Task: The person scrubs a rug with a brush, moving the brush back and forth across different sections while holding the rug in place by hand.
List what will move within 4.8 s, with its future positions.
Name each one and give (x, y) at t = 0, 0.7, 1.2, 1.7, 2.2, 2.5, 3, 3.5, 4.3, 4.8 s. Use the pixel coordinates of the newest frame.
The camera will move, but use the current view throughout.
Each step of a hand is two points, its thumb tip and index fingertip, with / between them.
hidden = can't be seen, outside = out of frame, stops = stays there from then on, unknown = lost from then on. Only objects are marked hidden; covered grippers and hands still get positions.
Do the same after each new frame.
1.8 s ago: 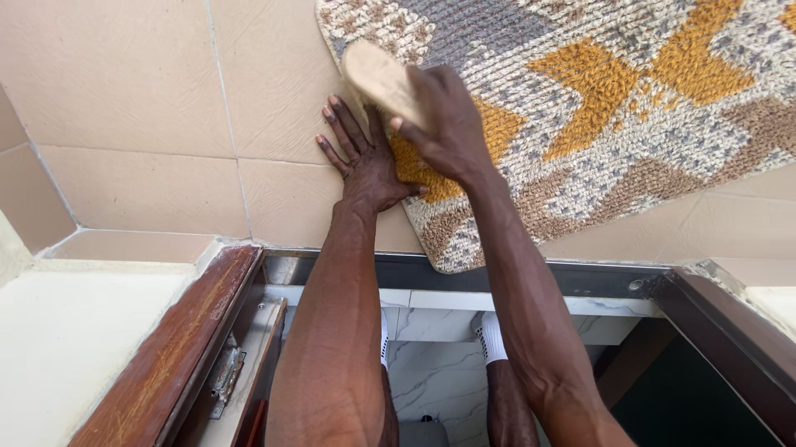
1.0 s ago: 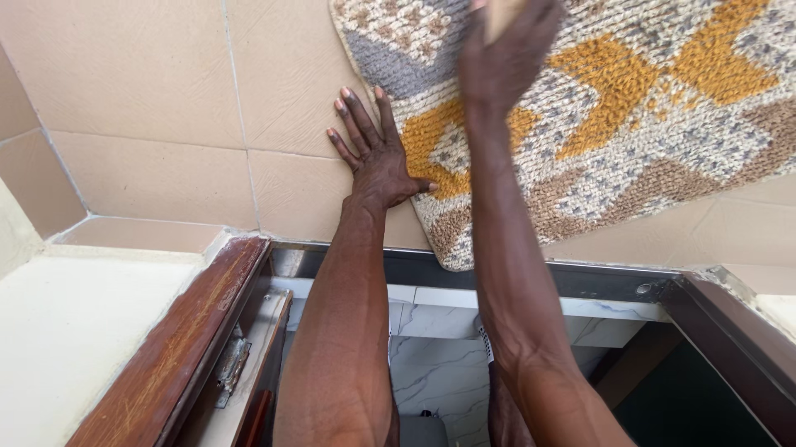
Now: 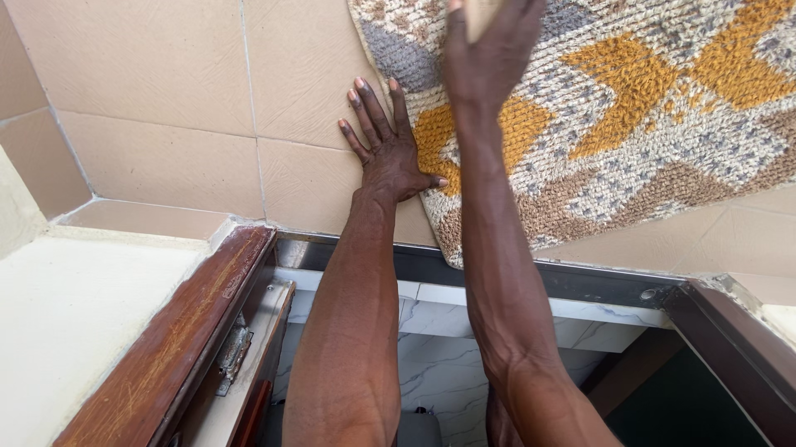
wooden scrub brush: (483, 15) (394, 47) (405, 72) (396, 84) (485, 73) (485, 78) (486, 82) (484, 77) (434, 94) (386, 98)
left hand: (447, 180)/(390, 86) (450, 180)/(389, 84) (447, 179)/(392, 82) (443, 165)/(404, 81) (452, 183)/(384, 82) (455, 184)/(383, 87) (449, 201)/(385, 116) (447, 203)/(401, 114) (445, 193)/(398, 118) (436, 177)/(391, 116)
right hand: (441, 8)/outside (408, 85)/(439, 29) (422, 109)/(440, 54) (413, 116)/(444, 65) (461, 104)/(514, 82) (457, 105)/(514, 86) (460, 104)/(516, 83) (457, 100)/(511, 79) (413, 141)/(451, 95) (386, 140)/(420, 91)

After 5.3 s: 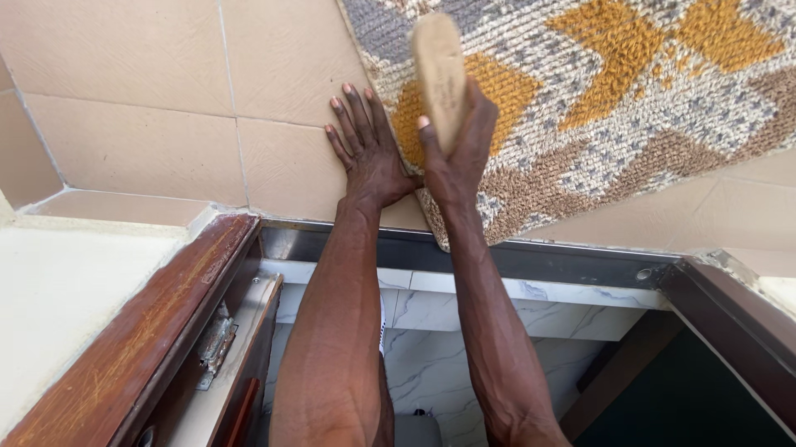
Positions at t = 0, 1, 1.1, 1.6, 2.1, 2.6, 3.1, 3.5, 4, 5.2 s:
wooden scrub brush: (440, 79) (402, 136) (417, 131) (478, 122) (396, 138) (452, 98) (339, 147) (451, 121) (384, 147) (467, 138)
left hand: (434, 175)/(364, 93) (433, 172)/(370, 98) (434, 176)/(368, 98) (432, 192)/(362, 125) (426, 183)/(361, 128) (430, 194)/(355, 128) (409, 176)/(373, 136) (435, 203)/(361, 125) (427, 183)/(368, 128) (434, 196)/(365, 125)
right hand: (426, 116)/(474, 78) (408, 174)/(438, 126) (412, 173)/(447, 127) (465, 157)/(499, 126) (404, 175)/(427, 126) (421, 137)/(460, 97) (368, 180)/(372, 127) (449, 164)/(469, 112) (402, 175)/(432, 134) (445, 166)/(494, 151)

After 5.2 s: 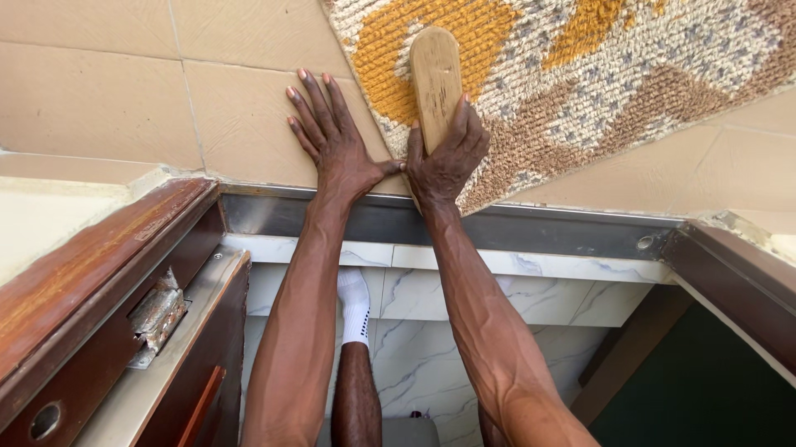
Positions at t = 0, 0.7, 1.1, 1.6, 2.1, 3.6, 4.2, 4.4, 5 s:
wooden scrub brush: (437, 87) (436, 86) (439, 88) (440, 96) (482, 68) (495, 44) (500, 25) (502, 25) outside
patterned woven rug: (572, 60) (572, 60) (567, 44) (550, 48) (562, 60) (536, 42) outside stops
left hand: (408, 160)/(322, 77) (392, 95)/(374, 111) (360, 9)/outside (351, 56)/(329, 66) (410, 130)/(395, 151) (369, 106)/(323, 71) (387, 173)/(332, 41) stops
right hand: (416, 122)/(466, 97) (417, 123)/(467, 96) (419, 124)/(468, 98) (426, 134)/(470, 105) (467, 114)/(519, 82) (474, 72)/(534, 41) (480, 61)/(542, 23) (481, 58)/(543, 20) (472, 15)/outside

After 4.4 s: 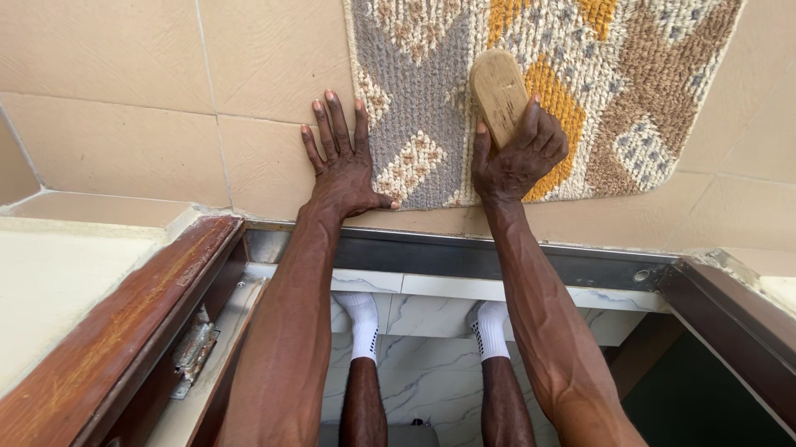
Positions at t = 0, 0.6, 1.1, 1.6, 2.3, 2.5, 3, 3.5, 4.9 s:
wooden scrub brush: (501, 98) (497, 63) (346, 90) (372, 73) (424, 44) (398, 56) (396, 28) (370, 45) (390, 123)
left hand: (398, 213)/(355, 102) (400, 211)/(356, 101) (395, 208)/(357, 103) (396, 204)/(352, 99) (396, 203)/(352, 98) (397, 202)/(352, 97) (398, 205)/(352, 100) (400, 206)/(357, 106) (383, 190)/(355, 123)
right hand: (482, 122)/(536, 98) (476, 89)/(529, 68) (362, 107)/(388, 64) (378, 104)/(405, 59) (407, 81)/(454, 46) (395, 91)/(432, 52) (384, 62)/(426, 21) (363, 83)/(404, 36) (391, 149)/(425, 122)

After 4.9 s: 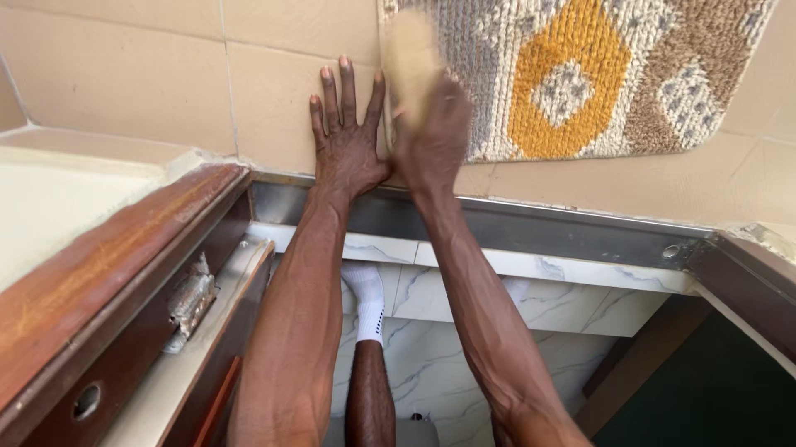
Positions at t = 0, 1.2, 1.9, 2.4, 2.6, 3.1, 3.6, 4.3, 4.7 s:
wooden scrub brush: (414, 70) (449, 85) (459, 89) (537, 62) (530, 67) (527, 61) (536, 51) outside outside
patterned woven rug: (572, 65) (572, 65) (553, 48) (638, 69) (617, 59) stops
left hand: (400, 154)/(374, 73) (411, 173)/(366, 75) (410, 84)/(385, 80) (464, 140)/(461, 118) (460, 97)/(422, 24) (485, 99)/outside stops
right hand: (413, 102)/(454, 68) (430, 121)/(474, 84) (446, 125)/(493, 84) (509, 97)/(574, 64) (502, 99)/(568, 71) (505, 96)/(565, 62) (525, 87)/(569, 56) (560, 20)/outside (514, 10)/outside

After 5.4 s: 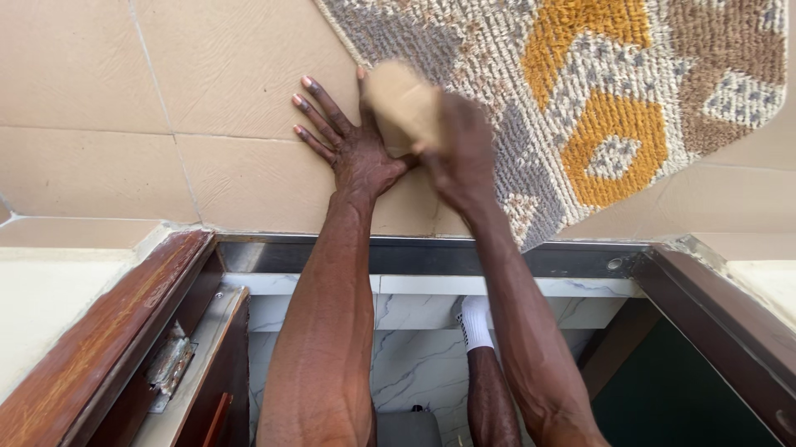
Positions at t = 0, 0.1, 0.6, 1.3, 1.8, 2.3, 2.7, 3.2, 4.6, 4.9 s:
wooden scrub brush: (405, 108) (506, 47) (498, 59) (500, 9) outside outside (400, 38) (394, 57) (464, 60) (464, 65)
left hand: (427, 147)/(357, 70) (429, 156)/(358, 70) (433, 155)/(359, 69) (431, 158)/(358, 71) (429, 156)/(355, 67) (430, 155)/(355, 68) (427, 149)/(351, 70) (426, 147)/(349, 69) (371, 26)/(337, 38) (365, 46)/(340, 56)
right hand: (424, 132)/(452, 84) (477, 86)/(523, 49) (471, 94)/(516, 61) (469, 55)/(523, 20) (490, 24)/outside (475, 12)/outside (401, 81)/(434, 26) (398, 99)/(429, 48) (447, 99)/(494, 73) (448, 101)/(492, 78)

